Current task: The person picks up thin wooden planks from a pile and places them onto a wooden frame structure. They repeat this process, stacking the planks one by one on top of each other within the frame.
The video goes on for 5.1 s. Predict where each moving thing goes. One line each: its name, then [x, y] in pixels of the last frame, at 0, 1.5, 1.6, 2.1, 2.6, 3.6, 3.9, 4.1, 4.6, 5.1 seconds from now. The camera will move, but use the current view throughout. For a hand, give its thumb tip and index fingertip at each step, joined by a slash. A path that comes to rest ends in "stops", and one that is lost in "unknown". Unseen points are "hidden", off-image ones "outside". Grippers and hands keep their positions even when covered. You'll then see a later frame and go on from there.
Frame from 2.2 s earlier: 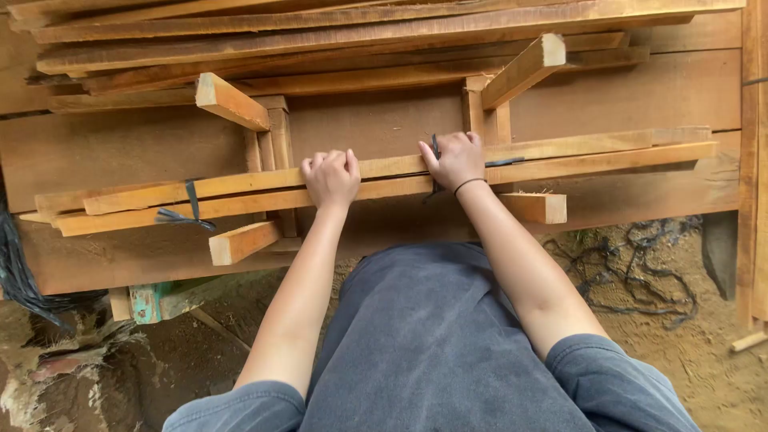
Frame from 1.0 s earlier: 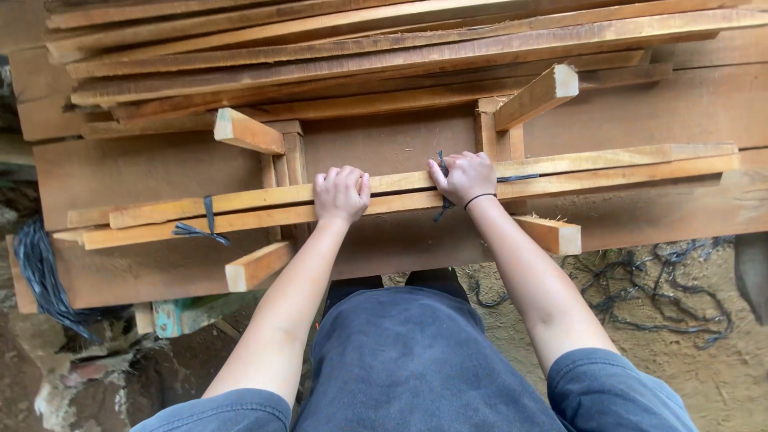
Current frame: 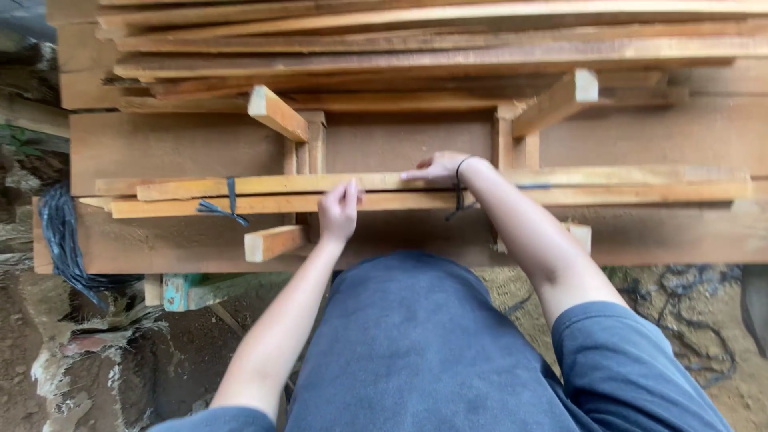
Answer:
tied bundle of wooden planks: [406, 192] [377, 152] [387, 153] [396, 152] [406, 169] [399, 187] [396, 190] [386, 199] [386, 206] [400, 164]
left hand: [353, 183]/[363, 198] [312, 147]/[332, 160] [322, 143]/[336, 158] [393, 138]/[399, 155] [371, 129]/[355, 153] [360, 164]/[354, 179] [361, 176]/[363, 176] [342, 201]/[356, 228] [348, 183]/[368, 203] [351, 149]/[370, 164]
right hand: [398, 178]/[419, 172] [385, 178]/[380, 123] [383, 177]/[386, 123] [412, 113]/[426, 121] [435, 114]/[458, 148] [442, 157]/[454, 174] [404, 168]/[421, 169] [388, 178]/[419, 181] [392, 225]/[410, 194] [411, 190]/[418, 135]

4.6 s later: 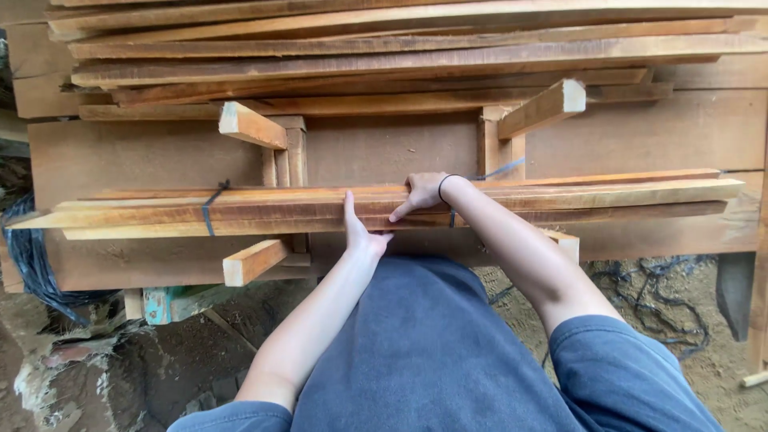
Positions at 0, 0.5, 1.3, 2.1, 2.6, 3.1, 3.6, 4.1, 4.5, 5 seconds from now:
tied bundle of wooden planks: [384, 206] [399, 163] [387, 166] [366, 171] [339, 169] [351, 147] [693, 170] outside outside outside
left hand: [345, 184]/[365, 202] [348, 151]/[367, 163] [356, 154]/[368, 183] [279, 183]/[312, 175] [257, 200]/[295, 184] [254, 206]/[297, 176] [496, 158]/[525, 130] outside outside outside
right hand: [392, 227]/[409, 193] [410, 190]/[416, 134] [400, 191]/[407, 137] [415, 147]/[445, 160] [411, 149]/[442, 161] [518, 113]/[532, 114] outside/[739, 239] outside/[739, 295] outside/[739, 263] outside/[758, 191]

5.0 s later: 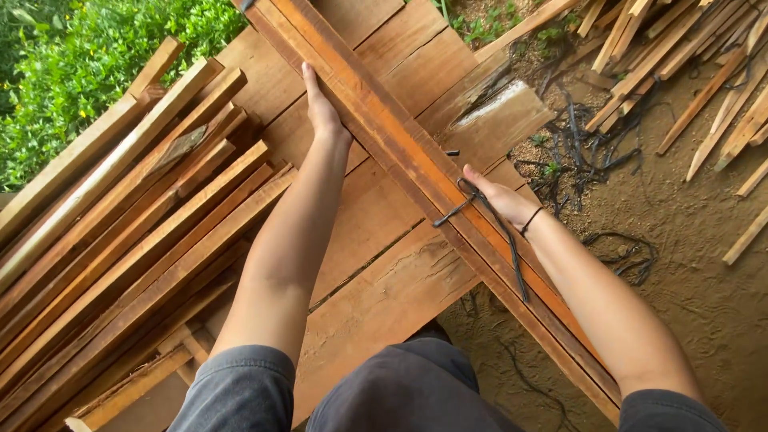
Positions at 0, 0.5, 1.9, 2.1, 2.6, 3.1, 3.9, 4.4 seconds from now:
tied bundle of wooden planks: [394, 142] [382, 111] [425, 141] [423, 146] [431, 158] [424, 143] [441, 165] [441, 165]
left hand: [306, 67]/[331, 75] [318, 40]/[288, 46] [190, 230]/[188, 223] [192, 249]/[190, 242] [299, 208]/[299, 203] [444, 153]/[429, 149] [242, 219]/[231, 209] [66, 394]/[53, 391]
right hand: [471, 171]/[462, 173] [469, 152]/[485, 163] [470, 182]/[488, 118] [468, 187]/[486, 121] [464, 196]/[486, 129] [452, 193]/[472, 131] [366, 190]/[376, 136] [186, 290]/[167, 255]

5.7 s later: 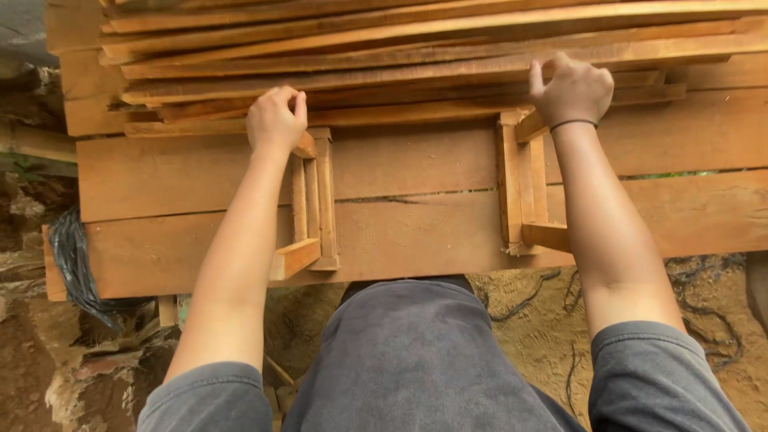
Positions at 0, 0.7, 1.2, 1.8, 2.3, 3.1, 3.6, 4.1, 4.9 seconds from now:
thin wooden plank: [426, 72] [426, 72] [428, 93] [414, 53] [405, 49] [420, 151] [402, 191] [400, 183] [402, 180]
dark-sided wooden plank: [420, 56] [420, 56] [422, 75] [410, 30] [400, 10] [423, 33] stops
left hand: [297, 96]/[295, 101] [310, 111]/[290, 107] [372, 112]/[369, 71] [353, 71]/[348, 20] [380, 69]/[376, 44] [376, 169]/[378, 155] [371, 201]/[367, 189] [371, 193]/[364, 180] [382, 189]/[365, 182]
right hand: [539, 58]/[558, 75] [505, 75]/[532, 72] [462, 105]/[466, 62] [451, 67]/[448, 29] [438, 56]/[432, 34] [446, 162]/[459, 145] [430, 199]/[447, 189] [429, 189]/[449, 177] [429, 191]/[446, 174]

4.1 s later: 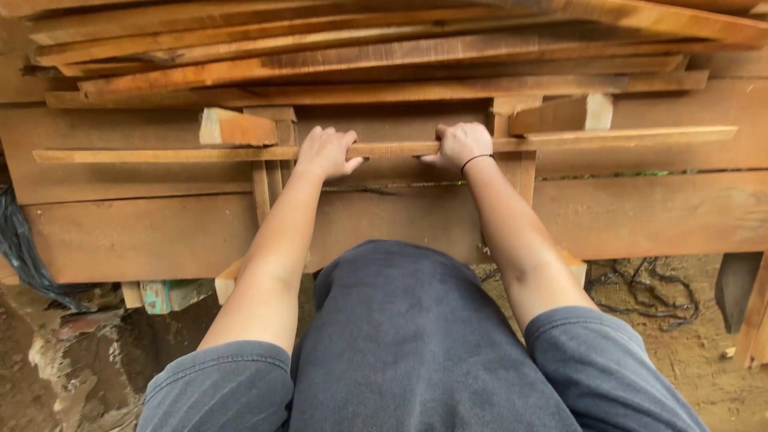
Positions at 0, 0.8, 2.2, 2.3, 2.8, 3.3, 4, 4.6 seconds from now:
thin wooden plank: [390, 149] [392, 147] [392, 173] [391, 172] [392, 178] [391, 188] [393, 192] [388, 194]
left hand: [358, 159]/[349, 143] [369, 157]/[351, 147] [365, 184]/[351, 174] [362, 184]/[348, 172] [367, 176]/[355, 173] [364, 199]/[355, 182] [358, 204]/[347, 188] [352, 178]/[341, 193]
right hand: [423, 158]/[445, 142] [422, 160]/[442, 140] [419, 185]/[437, 165] [419, 182]/[436, 164] [410, 182]/[426, 175] [413, 200]/[424, 179] [418, 203]/[423, 188] [411, 200]/[440, 187]

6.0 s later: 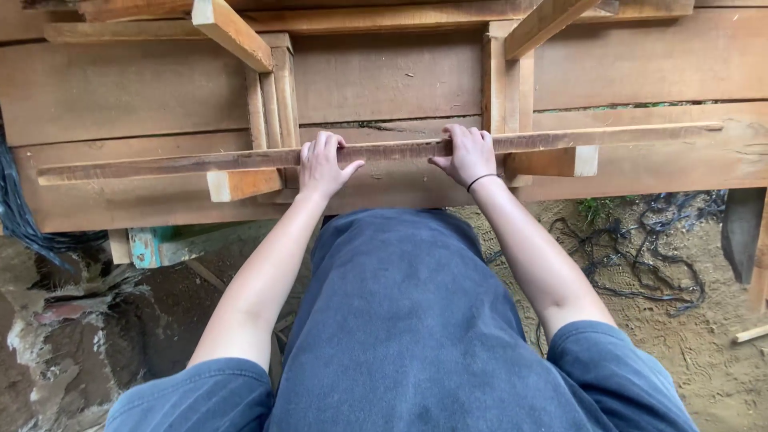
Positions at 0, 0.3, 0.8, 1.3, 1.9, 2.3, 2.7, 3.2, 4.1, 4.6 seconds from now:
thin wooden plank: [386, 150] [396, 157] [399, 156] [389, 153] [393, 151] [390, 153] [389, 159] [416, 164] stops
left hand: [360, 167]/[342, 146] [355, 173]/[353, 156] [365, 172]/[355, 154] [349, 170]/[339, 150] [349, 171]/[339, 146] [353, 174]/[344, 147] [361, 161]/[345, 155] [361, 143]/[345, 140] [371, 9]/outside outside
right hand: [432, 158]/[445, 131] [444, 166]/[445, 146] [435, 155]/[448, 145] [422, 163]/[432, 142] [429, 159]/[436, 136] [430, 161]/[441, 138] [433, 151]/[441, 144] [441, 127]/[451, 124] outside outside

